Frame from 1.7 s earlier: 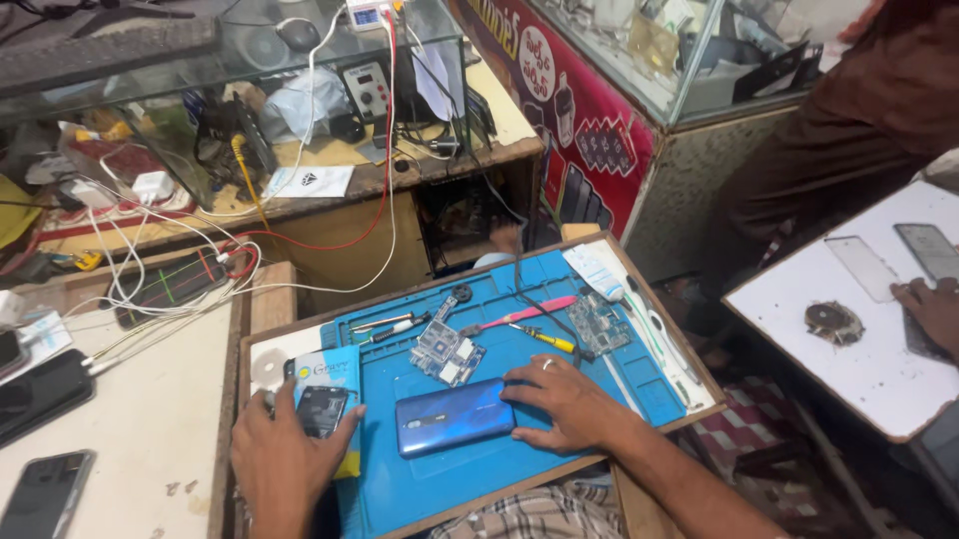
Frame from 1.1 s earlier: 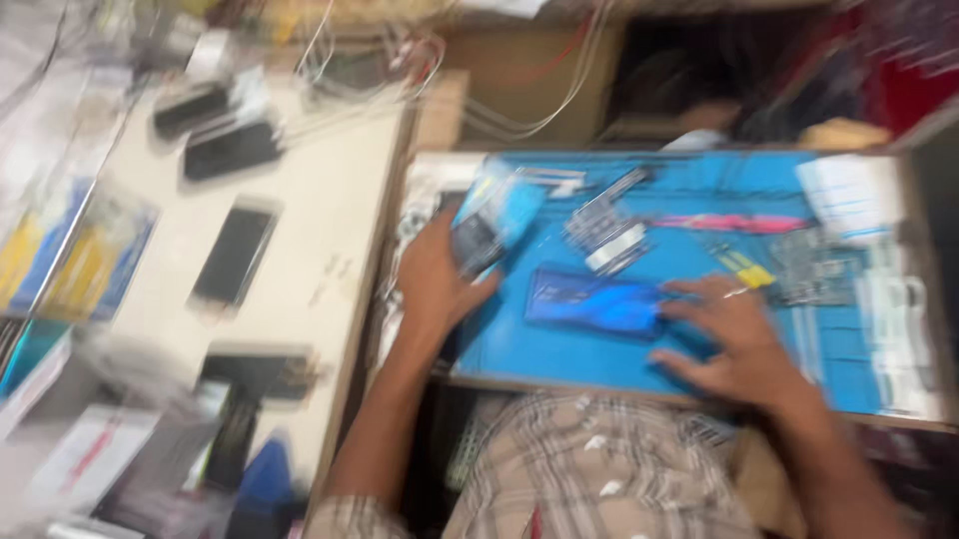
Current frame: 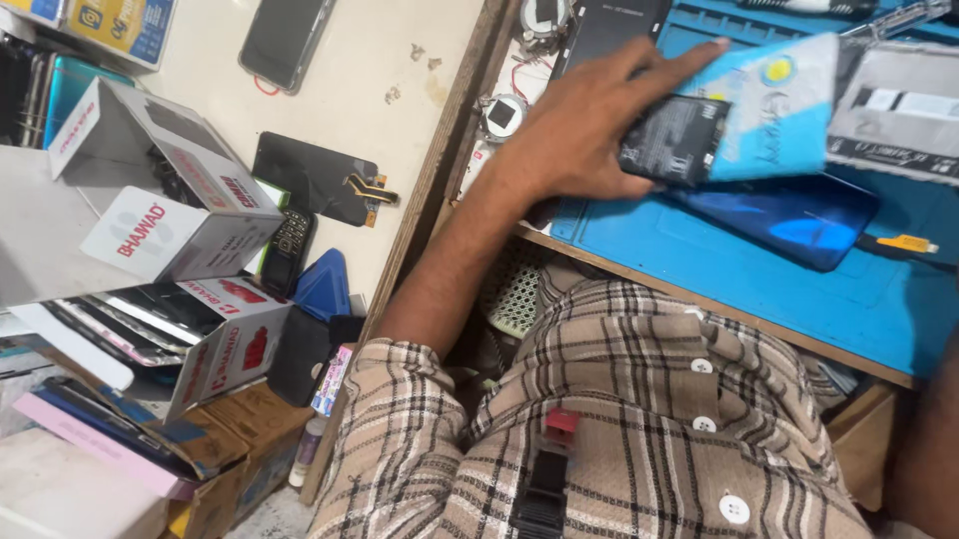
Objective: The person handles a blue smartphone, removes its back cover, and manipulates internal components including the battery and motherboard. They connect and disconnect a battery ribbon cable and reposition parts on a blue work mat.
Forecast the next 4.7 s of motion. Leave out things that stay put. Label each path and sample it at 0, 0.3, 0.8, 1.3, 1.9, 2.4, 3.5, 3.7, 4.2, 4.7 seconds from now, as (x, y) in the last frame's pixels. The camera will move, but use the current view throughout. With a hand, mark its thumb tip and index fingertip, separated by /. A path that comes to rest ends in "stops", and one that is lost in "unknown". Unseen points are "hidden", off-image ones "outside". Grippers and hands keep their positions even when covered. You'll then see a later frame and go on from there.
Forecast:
black phone battery: (674, 139) (610, 114) (641, 141) (755, 201) (781, 266) (771, 247) (758, 242) (754, 239) (746, 228) (735, 208)
opened smartphone with exposed motherboard: (907, 108) outside (888, 200) (832, 232) (823, 234) (806, 219) (802, 201) (802, 197) (786, 177) (779, 160)
blue and yellow Gravy packet: (742, 117) (666, 104) (709, 92) (657, 93) stops
left hand: (644, 183)/(708, 42) (614, 139)/(643, 42) (661, 153)/(636, 101) (768, 178)/(770, 159) (807, 258)/(794, 219) (788, 237)/(793, 198) (781, 232)/(776, 212) (783, 229)/(777, 201) (769, 211)/(765, 191) (763, 200)/(769, 171)
right hand: outside/(928, 133) outside outside (943, 155)/(917, 155) (921, 167)/(900, 154) (869, 199)/(877, 169) (812, 232)/(836, 197) (807, 236)/(838, 205) (807, 231)/(856, 212) (754, 226)/(819, 186)

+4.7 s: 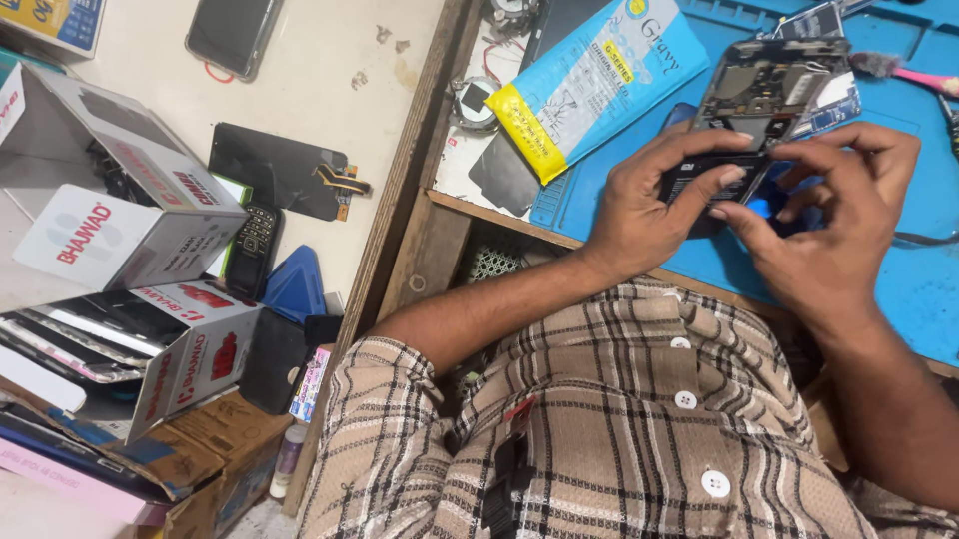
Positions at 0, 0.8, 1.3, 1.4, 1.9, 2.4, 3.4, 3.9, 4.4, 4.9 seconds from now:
black phone battery: (704, 187) (722, 188) (722, 198) (722, 195) (720, 197) (751, 180) (745, 127) (728, 160) (735, 159) (750, 162)
opened smartphone with exposed motherboard: (745, 135) (749, 135) (747, 142) (746, 139) (753, 140) (759, 148) (761, 103) (749, 133) (760, 132) (774, 135)
left hand: (732, 177)/(736, 147) (728, 165)/(729, 157) (732, 171)/(725, 165) (736, 171)/(728, 167) (742, 182)/(739, 171) (734, 179)/(737, 93) (731, 126)/(737, 18) (717, 160)/(719, 86) (724, 163)/(726, 82) (735, 181)/(740, 99)
right hand: (724, 203)/(784, 159) (751, 195)/(810, 145) (798, 170)/(801, 154) (796, 166)/(795, 155) (770, 168)/(787, 158) (808, 147)/(817, 147) (819, 92)/(838, 81) (792, 119)/(816, 126) (796, 123)/(831, 127) (812, 124)/(862, 84)

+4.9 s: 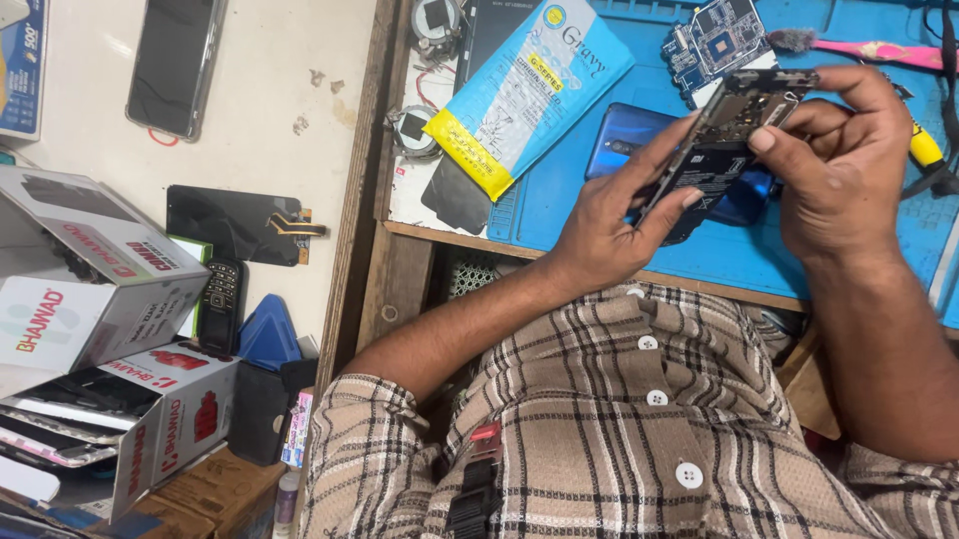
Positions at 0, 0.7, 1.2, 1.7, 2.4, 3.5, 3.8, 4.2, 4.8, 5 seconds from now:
black phone battery: (704, 180) (700, 185) (698, 186) (703, 187) (699, 186) (686, 187) (684, 174) (705, 142) (695, 84) (684, 84)
opened smartphone with exposed motherboard: (724, 151) (721, 158) (718, 157) (721, 158) (721, 156) (689, 161) (684, 153) (702, 129) (695, 70) (674, 63)
left hand: (692, 200)/(684, 118) (690, 200)/(680, 113) (688, 201)/(677, 117) (692, 210)/(687, 127) (692, 198)/(682, 112) (656, 153)/(668, 135) (653, 144)/(663, 142) (687, 187)/(649, 97) (692, 152)/(658, 55) (678, 143)/(631, 40)
right hand: (759, 137)/(802, 92) (761, 137)/(770, 104) (757, 138)/(766, 110) (757, 136)/(770, 115) (742, 133)/(770, 95) (739, 152)/(773, 94) (706, 195)/(727, 102) (729, 148)/(755, 86) (747, 114)/(773, 36) (716, 154)/(761, 37)

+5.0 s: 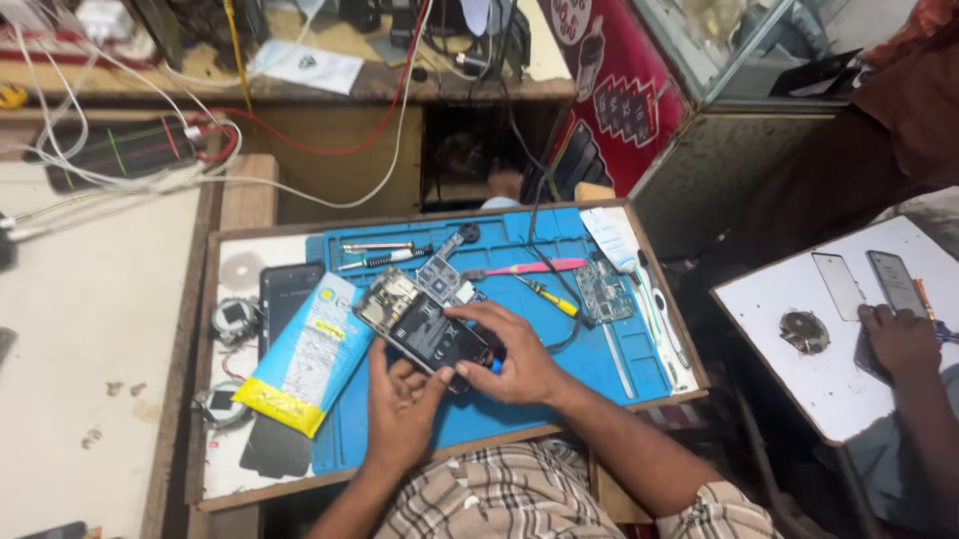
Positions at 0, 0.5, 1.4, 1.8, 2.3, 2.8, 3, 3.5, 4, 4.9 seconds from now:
opened smartphone with exposed motherboard: (423, 328) (470, 315) (470, 326) (471, 324) (466, 325) (449, 316) (447, 321) (449, 331) stops
left hand: (447, 369)/(398, 320) (451, 342)/(408, 294) (447, 311)/(431, 285) (452, 316)/(430, 285) (439, 304)/(413, 271) (458, 329)/(392, 257) (462, 338)/(396, 260) stops
right hand: (465, 370)/(455, 308) (502, 368)/(472, 306) (515, 329)/(463, 333) (528, 325)/(467, 329) (513, 325)/(455, 315) (488, 349)/(457, 307) (473, 362)/(452, 307) (465, 370)/(450, 314) stops

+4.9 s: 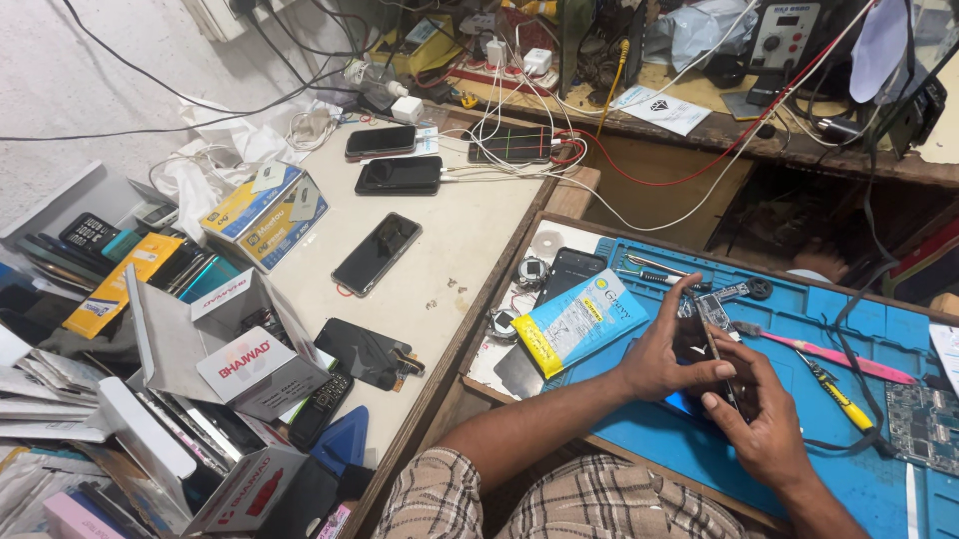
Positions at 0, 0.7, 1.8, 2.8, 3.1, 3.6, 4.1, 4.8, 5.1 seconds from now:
opened smartphone with exposed motherboard: (709, 356) (711, 360) (713, 356) (711, 354) (713, 354) (713, 353) (711, 345) (733, 348) (734, 359)
left hand: (725, 373)/(692, 279) (728, 374)/(693, 281) (728, 373)/(695, 280) (727, 373)/(694, 280) (730, 374)/(696, 280) (729, 371)/(696, 274) (727, 366)/(696, 271) (742, 360)/(723, 272) (745, 367)/(722, 267)
right hand: (707, 397)/(720, 343) (709, 401)/(723, 345) (710, 398)/(722, 346) (709, 396)/(724, 346) (709, 397)/(722, 345) (709, 394)/(723, 341) (710, 388)/(723, 337) (724, 390)/(738, 328) (726, 397)/(741, 330)

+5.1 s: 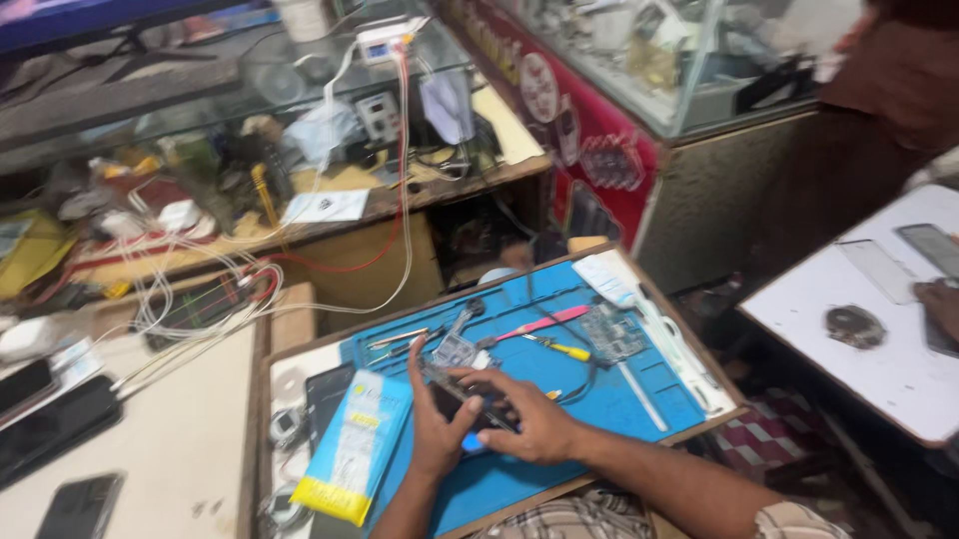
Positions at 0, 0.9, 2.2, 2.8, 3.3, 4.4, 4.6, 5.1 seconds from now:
opened smartphone with exposed motherboard: (472, 401) (453, 415) (450, 419) stops
left hand: (480, 403)/(424, 337) (470, 431)/(407, 367) (466, 434)/(404, 370) (466, 434)/(403, 370) (465, 433)/(402, 371) (467, 434)/(402, 371) stops
right hand: (484, 435)/(462, 377) (479, 453)/(463, 401) (476, 458)/(460, 405) (475, 456)/(459, 404) (474, 457)/(459, 403) stops

